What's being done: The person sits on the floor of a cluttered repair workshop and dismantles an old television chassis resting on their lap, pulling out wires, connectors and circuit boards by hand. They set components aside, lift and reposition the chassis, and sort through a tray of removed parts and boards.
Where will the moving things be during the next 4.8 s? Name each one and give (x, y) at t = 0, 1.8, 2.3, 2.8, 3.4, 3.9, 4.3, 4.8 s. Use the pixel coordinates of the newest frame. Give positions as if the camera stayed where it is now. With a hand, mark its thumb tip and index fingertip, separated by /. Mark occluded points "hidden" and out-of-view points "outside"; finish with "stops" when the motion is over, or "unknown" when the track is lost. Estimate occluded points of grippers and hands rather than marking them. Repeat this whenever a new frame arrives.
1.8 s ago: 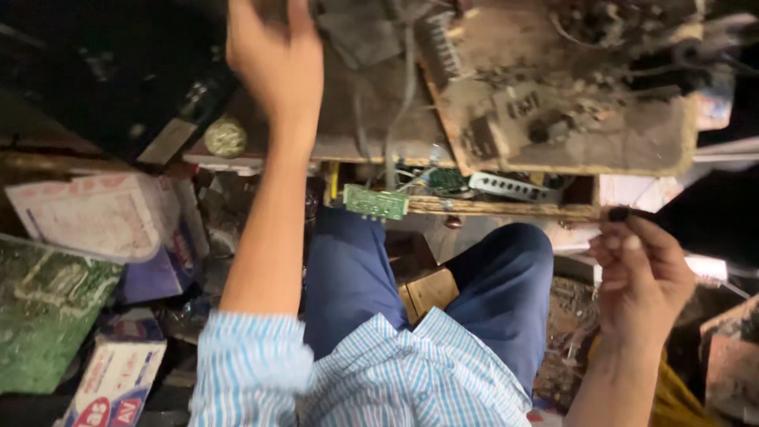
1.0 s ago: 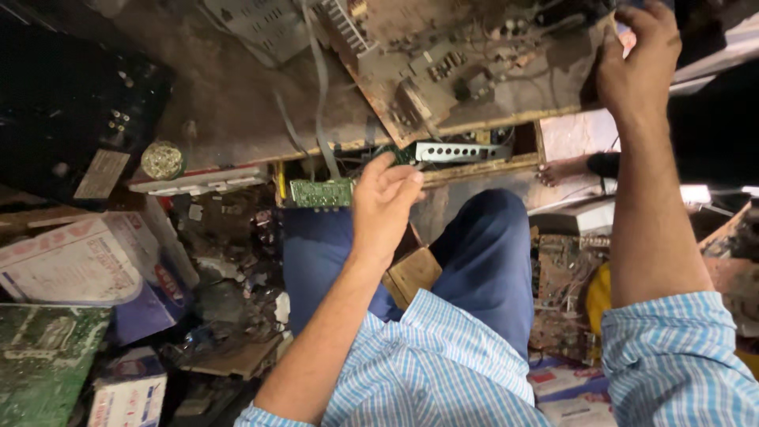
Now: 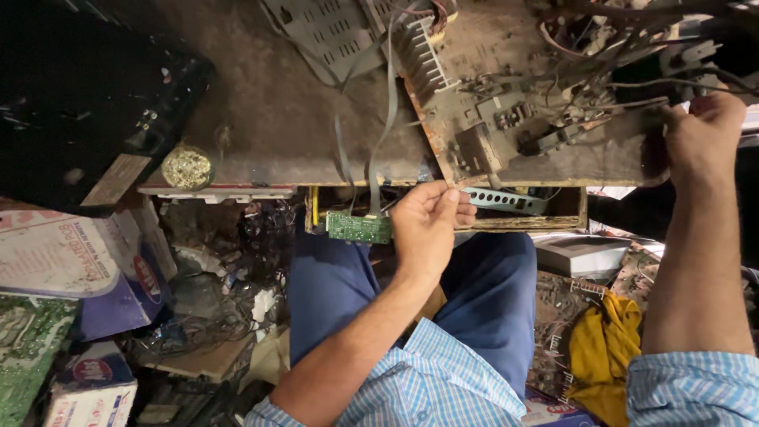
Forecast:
dusty brown TV chassis circuit board: (510, 89) hidden (397, 72) (401, 82) (388, 81) (387, 82) (390, 82) (385, 60)
left hand: (454, 193)/(457, 186) (453, 216)/(448, 197) (429, 176)/(410, 148) (394, 125)/(389, 111) (382, 113)/(383, 110) (382, 110)/(384, 108) (384, 110)/(387, 107) (389, 101)/(391, 92)

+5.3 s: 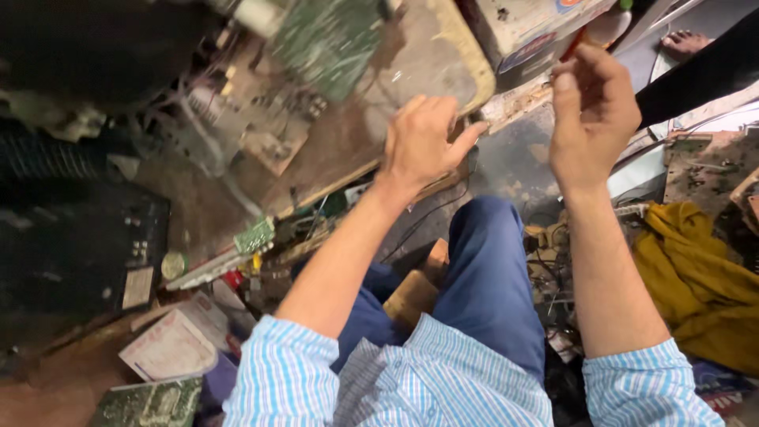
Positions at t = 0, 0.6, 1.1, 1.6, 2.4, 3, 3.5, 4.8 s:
black power cord with plug: hidden hidden hidden hidden (533, 162) (636, 27) (479, 219) hidden
left hand: (478, 127)/(446, 126) (472, 159)/(449, 162) (484, 149)/(461, 158) (503, 109)/(489, 90) (557, 220)/(510, 168) (608, 119)/(590, 126) (406, 286)/(404, 285) (378, 312)/(367, 306)
right hand: (561, 76)/(573, 58) outside (459, 174)/(463, 162) (524, 245)/(529, 254) (558, 124)/(533, 124) (443, 271)/(431, 265) outside unknown

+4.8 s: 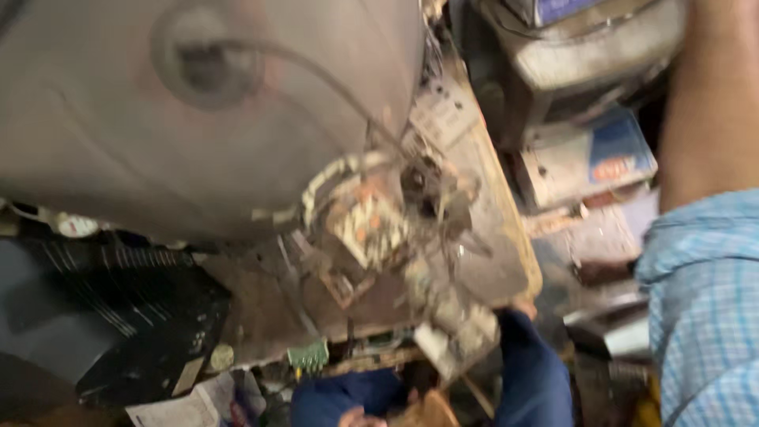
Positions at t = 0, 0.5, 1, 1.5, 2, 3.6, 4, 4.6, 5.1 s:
black power cord with plug: hidden (336, 382) (278, 371) (277, 372) (275, 372) (291, 367) stops
AV cable with red, yellow and white plugs: hidden hidden hidden hidden hidden hidden (658, 418) (482, 326) (481, 305)
wooden drawer full of wires and tools: (374, 353) (374, 353) (374, 353) (374, 353) (374, 353) (374, 353) (374, 353) (374, 353) (397, 334)
left hand: (382, 399)/(372, 389) (353, 376)/(347, 360) (291, 343)/(300, 338) unknown

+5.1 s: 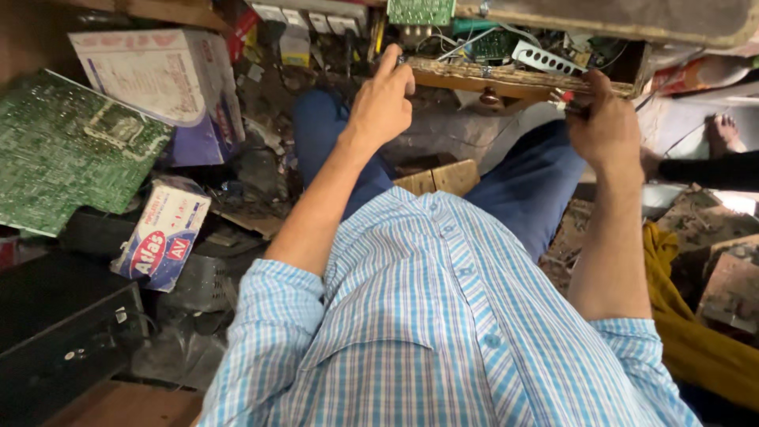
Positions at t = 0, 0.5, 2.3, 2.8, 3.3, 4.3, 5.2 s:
AV cable with red, yellow and white plugs: (567, 100) (607, 148) (620, 147) (618, 165) (604, 165) (541, 138) (552, 148)
wooden drawer full of wires and tools: (510, 62) (493, 111) (508, 99) stops
grey TV remote control: hidden hidden hidden hidden hidden (469, 26) outside
left hand: (399, 103)/(404, 90) (382, 163)/(388, 154) unknown
right hand: (573, 113)/(591, 70) (621, 169)/(613, 141) (619, 151)/(623, 133) (620, 162)/(623, 147) (606, 167)/(613, 150) (547, 146)/(557, 122) (560, 152)/(566, 131)

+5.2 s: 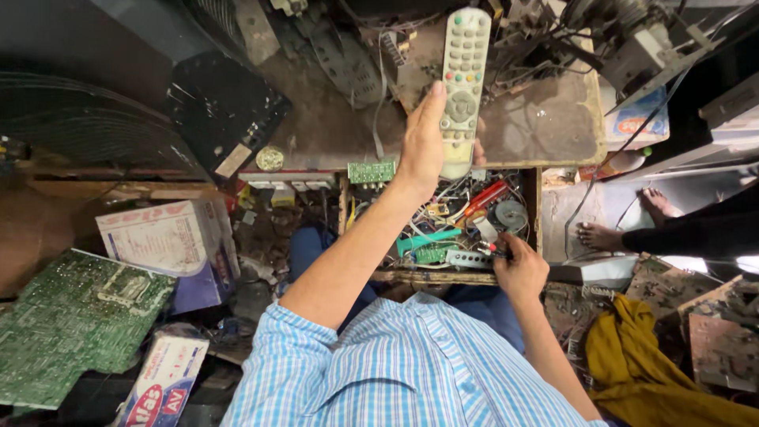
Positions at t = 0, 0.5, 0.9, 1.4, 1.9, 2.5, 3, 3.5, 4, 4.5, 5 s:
AV cable with red, yellow and white plugs: (496, 249) (498, 251) (498, 250) (498, 248) (499, 242) (498, 236) (498, 236) (498, 235) (503, 243) (502, 239) (536, 196)
grey TV remote control: (463, 90) (476, 117) (437, 132) (422, 123) (473, 82) (470, 72) (473, 79) (474, 79) (368, 157) (313, 118) (308, 133)
left hand: (439, 92)/(475, 103) (451, 106)/(489, 126) (419, 121)/(457, 125) (411, 119)/(437, 114) (464, 68)/(482, 74) (462, 58)/(483, 68) (465, 64)/(484, 74) (466, 64)/(487, 75) (371, 164)/(379, 159) (322, 140)/(307, 134) (375, 176)/(322, 161)
right hand: (503, 252)/(502, 235) (504, 253)/(503, 237) (506, 252)/(503, 236) (505, 250)/(503, 233) (502, 246)/(507, 229) (503, 245)/(506, 223) (503, 244)/(506, 222) (503, 245)/(506, 223) (509, 249)/(509, 233) (508, 246)/(507, 226) (534, 212)/(536, 201)

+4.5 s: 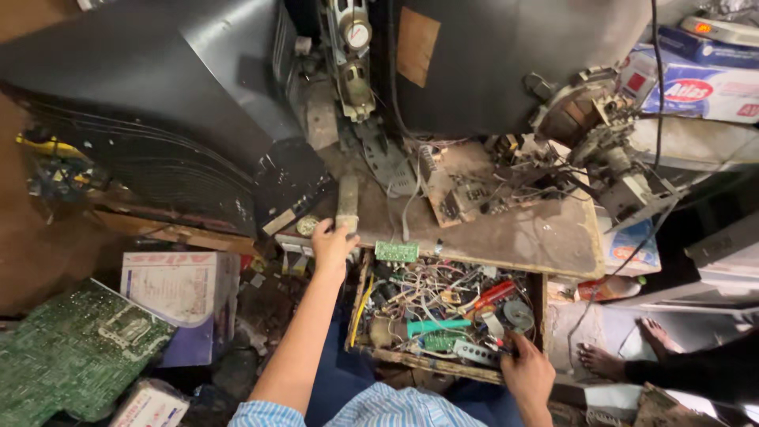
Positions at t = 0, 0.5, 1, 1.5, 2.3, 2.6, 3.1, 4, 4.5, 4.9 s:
dusty brown TV chassis circuit board: (480, 184) (480, 184) (480, 184) (480, 184) (447, 227) stops
AV cable with red, yellow and white plugs: (503, 344) (538, 302) (532, 289) (526, 274) (502, 247) (499, 245) (501, 238) (495, 230) stops
left hand: (349, 224)/(336, 216) (393, 262)/(348, 241) (418, 252)/(364, 224) (427, 263)/(403, 236) (441, 239)/(426, 224) (439, 238)/(427, 221) (438, 237)/(427, 218) (435, 238)/(425, 211) stops
right hand: (509, 352)/(508, 332) (537, 317)/(538, 307) (670, 346)/(662, 342) (522, 285)/(520, 283) (497, 255)/(502, 262) (498, 247)/(499, 253) (501, 240)/(516, 239) (492, 233)/(524, 236) (506, 240)/(508, 237) (503, 236)/(503, 236)

